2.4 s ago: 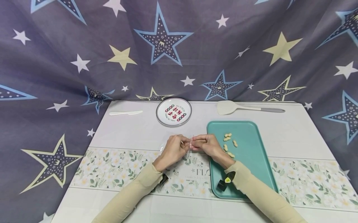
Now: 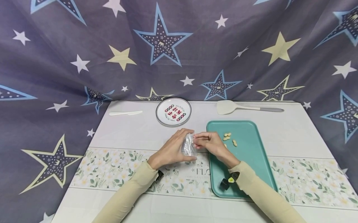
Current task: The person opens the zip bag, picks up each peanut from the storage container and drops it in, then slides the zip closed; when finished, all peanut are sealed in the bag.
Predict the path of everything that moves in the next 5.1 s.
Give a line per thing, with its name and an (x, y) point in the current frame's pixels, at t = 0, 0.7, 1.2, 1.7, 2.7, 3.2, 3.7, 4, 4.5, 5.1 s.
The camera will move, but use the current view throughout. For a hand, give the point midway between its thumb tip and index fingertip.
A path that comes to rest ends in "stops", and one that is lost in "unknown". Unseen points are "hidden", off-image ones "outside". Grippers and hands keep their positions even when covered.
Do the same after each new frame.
right hand: (190, 139) (191, 138) (187, 143) (186, 146) (192, 141) (190, 140) (191, 138) (192, 137) (190, 137) (193, 137)

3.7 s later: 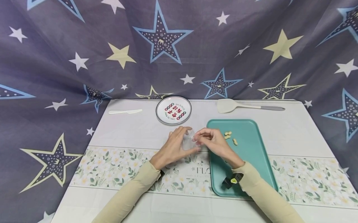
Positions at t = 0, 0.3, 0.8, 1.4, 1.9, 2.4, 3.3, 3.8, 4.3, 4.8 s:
peanut in shell: (235, 142) (235, 142) (235, 142) (235, 142) (235, 142) (235, 142) (235, 142) (234, 140) (228, 136) (209, 134)
left hand: (192, 139) (191, 138) (192, 137) (192, 139) (191, 139) (189, 136) (185, 132) (183, 132) (185, 132) (187, 133)
right hand: (191, 137) (192, 136) (190, 136) (193, 136) (194, 136) (202, 134) (231, 139) (231, 140) (225, 137) (206, 135)

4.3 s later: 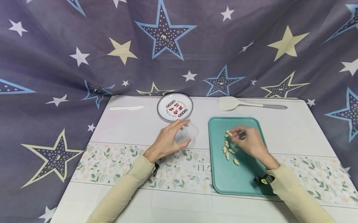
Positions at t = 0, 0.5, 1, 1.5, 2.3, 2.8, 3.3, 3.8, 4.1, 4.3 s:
peanut in shell: (230, 134) (211, 132) (195, 132) hidden hidden hidden hidden hidden hidden hidden
peanut in shell: (232, 151) (232, 151) (232, 151) (232, 151) (232, 151) (230, 149) (231, 149) (225, 143) (217, 138) (212, 136)
right hand: (227, 135) (208, 133) (193, 134) (192, 133) (222, 137) (226, 149) (227, 150) (221, 144) (212, 139) (207, 137)

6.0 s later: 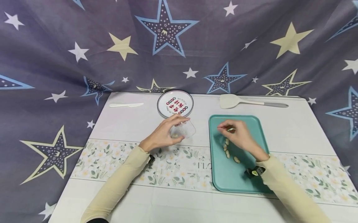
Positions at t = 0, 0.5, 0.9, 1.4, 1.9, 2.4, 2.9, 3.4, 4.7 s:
peanut in shell: (230, 129) (230, 129) (228, 129) (229, 129) (228, 127) (217, 127) (199, 129) hidden hidden
right hand: (214, 129) (227, 127) (225, 128) (226, 129) (224, 128) (213, 128) (195, 130) (187, 133) (218, 133)

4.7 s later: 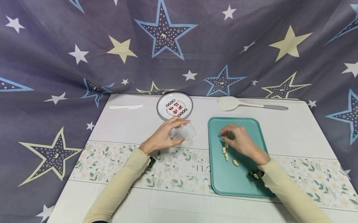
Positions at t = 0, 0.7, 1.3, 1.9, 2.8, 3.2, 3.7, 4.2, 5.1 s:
peanut in shell: hidden (230, 136) (230, 134) (217, 132) (190, 131) hidden hidden hidden hidden
right hand: (217, 136) (225, 135) (226, 134) (213, 132) (186, 132) (186, 133) (196, 134) (211, 137) (223, 142)

